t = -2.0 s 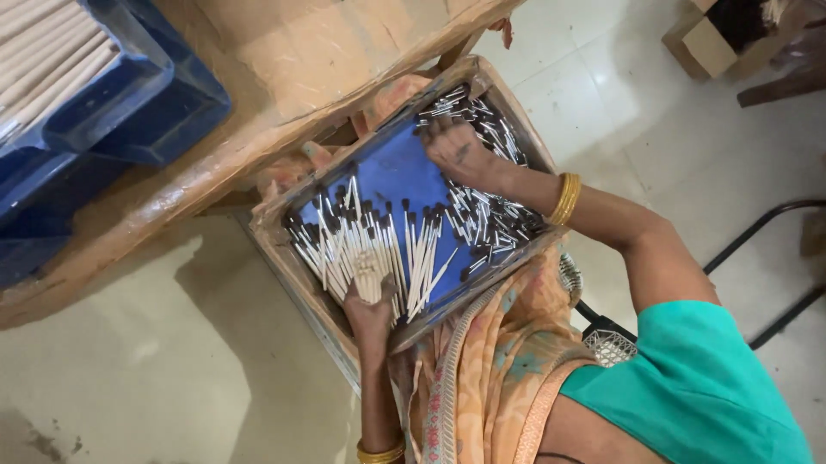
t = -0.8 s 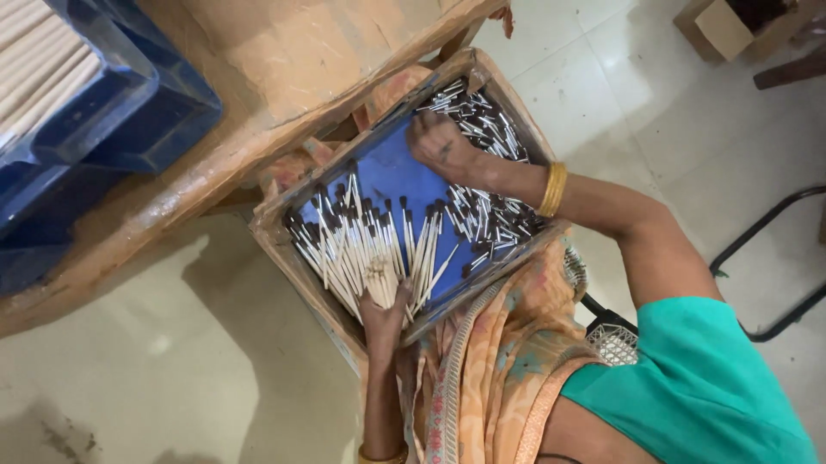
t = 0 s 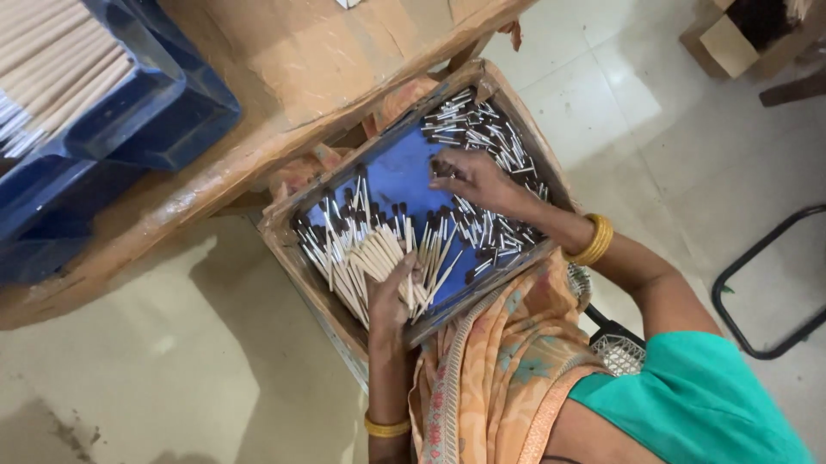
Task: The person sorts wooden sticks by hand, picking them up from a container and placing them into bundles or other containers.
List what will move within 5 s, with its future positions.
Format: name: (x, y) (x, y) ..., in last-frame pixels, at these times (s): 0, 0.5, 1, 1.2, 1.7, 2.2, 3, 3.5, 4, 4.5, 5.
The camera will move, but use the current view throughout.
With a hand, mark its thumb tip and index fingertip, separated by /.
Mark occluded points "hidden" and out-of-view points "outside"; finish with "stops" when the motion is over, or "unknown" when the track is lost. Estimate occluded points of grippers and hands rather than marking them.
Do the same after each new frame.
bundle of wooden sticks: (385, 262) (394, 252) (380, 278) (381, 267) (396, 251) (386, 285) (412, 264) (380, 261) (409, 256) (383, 275) (388, 250)
left hand: (411, 257)/(398, 246) (426, 252)/(423, 243) (405, 282)/(391, 277) (409, 260)/(400, 249) (426, 247)/(423, 238) (407, 279)/(403, 278) (417, 261)/(410, 252) (406, 254)/(387, 250) (423, 258)/(421, 254) (406, 272)/(383, 271) (418, 247)/(422, 236)
right hand: (441, 180)/(439, 172) (436, 202)/(433, 206) (442, 136)/(436, 124) (442, 140)/(433, 131) (432, 193)/(434, 195) (426, 143)/(411, 126) (428, 187)/(426, 196) (421, 155)/(422, 156) (425, 207)/(425, 216) (435, 133)/(432, 125) (434, 186)/(430, 192)

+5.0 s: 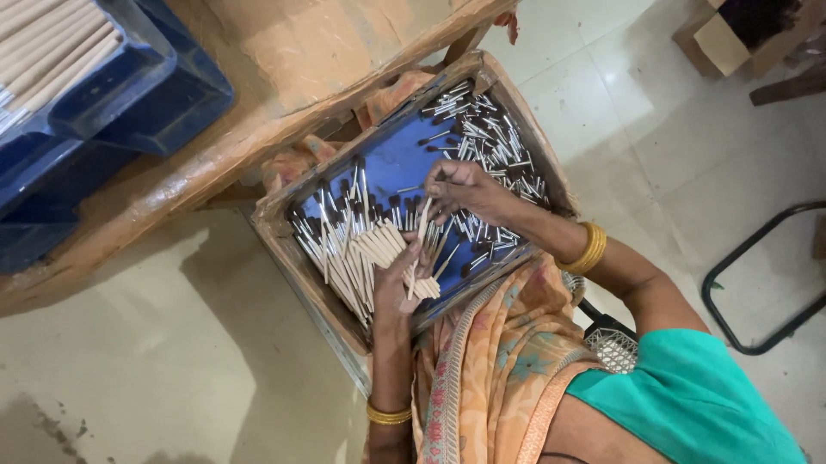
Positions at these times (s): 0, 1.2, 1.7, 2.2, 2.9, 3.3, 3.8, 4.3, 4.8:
bundle of wooden sticks: (386, 250) (377, 260) (368, 275) (379, 257) (373, 271) (382, 258) (412, 269) (376, 282) (382, 254)
left hand: (415, 247)/(420, 236) (407, 257)/(408, 254) (396, 268)/(372, 264) (410, 255)/(404, 246) (399, 266)/(387, 258) (406, 258)/(416, 248) (414, 266)/(405, 255) (396, 283)/(389, 275) (408, 252)/(410, 235)
right hand: (433, 186)/(428, 192) (415, 212)/(413, 218) (424, 154)/(418, 145) (419, 208)/(418, 208) (422, 168)/(421, 168) (423, 203)/(419, 204) (417, 210)/(418, 215) (450, 132)/(427, 123) (426, 188)/(422, 187)

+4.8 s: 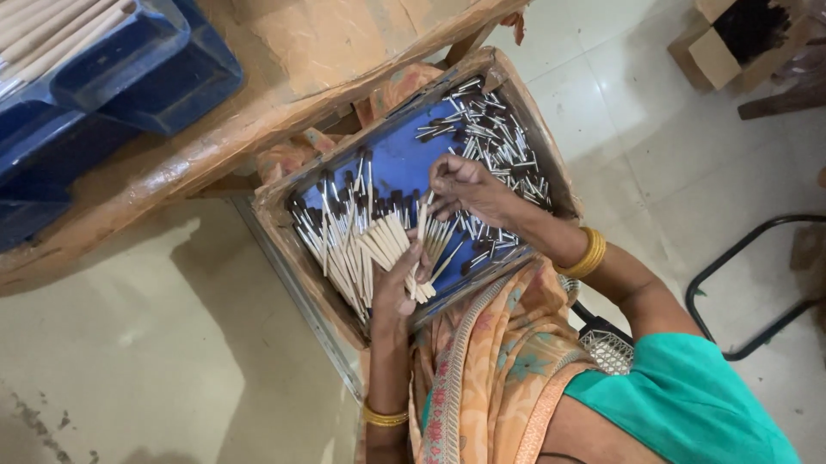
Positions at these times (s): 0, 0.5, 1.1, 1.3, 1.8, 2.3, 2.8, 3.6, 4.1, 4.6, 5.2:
bundle of wooden sticks: (390, 246) (423, 256) (378, 253) (388, 241) (392, 271) (377, 244) (402, 260) (390, 242) (380, 273) (404, 258) (392, 240)
wooden-handled paintbrush: (422, 224) (427, 219) (405, 185) stops
wooden-handled paintbrush: hidden hidden hidden (419, 223) (444, 223) (470, 224) stops
left hand: (417, 246)/(419, 229) (418, 254)/(414, 241) (404, 251)/(403, 241) (411, 244)/(419, 235) (410, 268)/(407, 258) (406, 243)/(416, 240) (411, 261)/(407, 250) (421, 239)/(422, 231) (399, 272)/(399, 262) (403, 276)/(400, 253) (424, 239)/(427, 228)
right hand: (439, 182)/(434, 181) (423, 199)/(427, 198) (425, 153)/(424, 151) (431, 182)/(426, 187) (435, 140)/(432, 139) (424, 171)/(421, 175) (430, 162)/(433, 160) (435, 189)/(433, 190) (451, 134)/(438, 121) (463, 120)/(440, 105) (436, 185)/(436, 188)

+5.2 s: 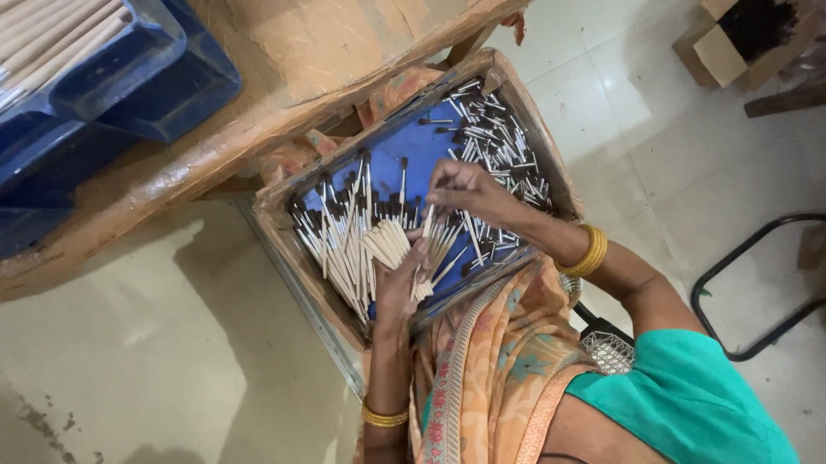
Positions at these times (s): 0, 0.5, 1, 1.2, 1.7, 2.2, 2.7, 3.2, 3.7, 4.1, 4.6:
bundle of wooden sticks: (391, 246) (387, 276) (390, 244) (391, 247) (384, 268) (389, 243) (411, 267) (374, 262) (389, 243) (387, 251) (385, 264)
left hand: (423, 245)/(426, 233) (403, 276)/(404, 270) (418, 248)/(423, 245) (425, 245)/(425, 244) (387, 263)/(383, 247) (414, 241)/(421, 225) (408, 269)/(404, 256) (399, 260)/(402, 256) (424, 245)/(424, 239) (415, 252)/(421, 242) (391, 268)/(381, 260)
right hand: (434, 190)/(433, 194) (438, 134)/(425, 116) (430, 186)/(428, 188) (431, 194)/(430, 196) (455, 132)/(444, 119) (437, 179)/(432, 182) (444, 164)/(445, 168) (446, 123)/(443, 113) (432, 192)/(430, 196) (427, 203)/(423, 203) (449, 140)/(445, 125)

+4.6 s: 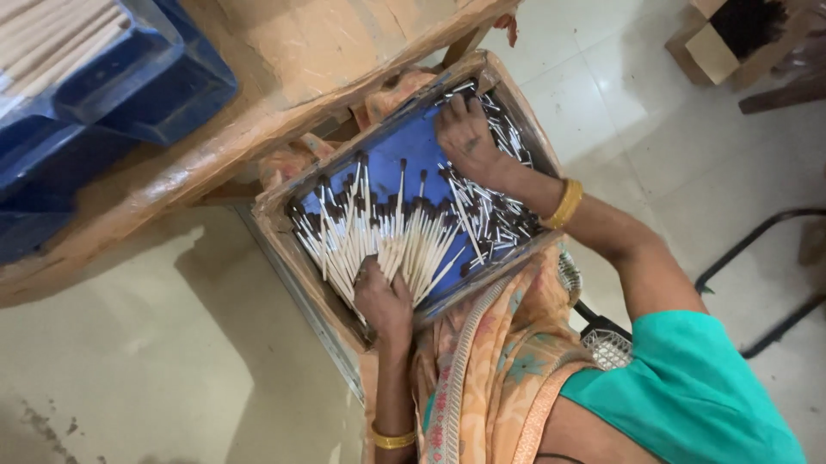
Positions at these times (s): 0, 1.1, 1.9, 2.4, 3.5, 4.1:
bundle of wooden sticks: (386, 267) (391, 272) (387, 236) (393, 239) (380, 251) (379, 272)
left hand: (391, 271)/(381, 263) (396, 272)/(394, 254) (411, 233)/(416, 219) (422, 239)/(423, 230) (402, 247)/(409, 232) (395, 273)/(395, 257)
right hand: (448, 142)/(444, 128) (439, 149)/(440, 142) (433, 163)/(432, 161) (437, 186)/(435, 192) (428, 189)/(424, 192) (443, 139)/(439, 123)

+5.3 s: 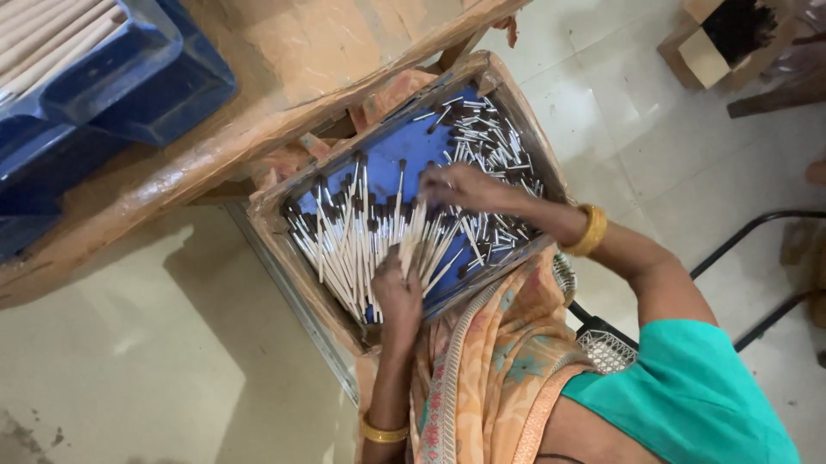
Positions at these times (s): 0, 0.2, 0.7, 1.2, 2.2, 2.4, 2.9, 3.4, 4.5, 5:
bundle of wooden sticks: (408, 253) (379, 279) (394, 245) (382, 266) (394, 261) (377, 283) (392, 259) (421, 255) (398, 255) (416, 271)
left hand: (413, 256)/(407, 250) (393, 274)/(396, 269) (414, 242)/(421, 228) (395, 263)/(390, 250) (407, 263)/(409, 250) (386, 281)/(379, 269) (409, 256)/(415, 245) (415, 258)/(413, 237) (409, 260)/(414, 241) (419, 277)/(419, 259)
right hand: (432, 186)/(427, 185) (450, 133)/(433, 116) (433, 181)/(431, 182) (423, 165)/(415, 151) (439, 174)/(437, 172) (464, 121)/(454, 101) (430, 198)/(426, 198) (435, 207)/(437, 211) (469, 215)/(445, 213) (458, 192)/(453, 181)

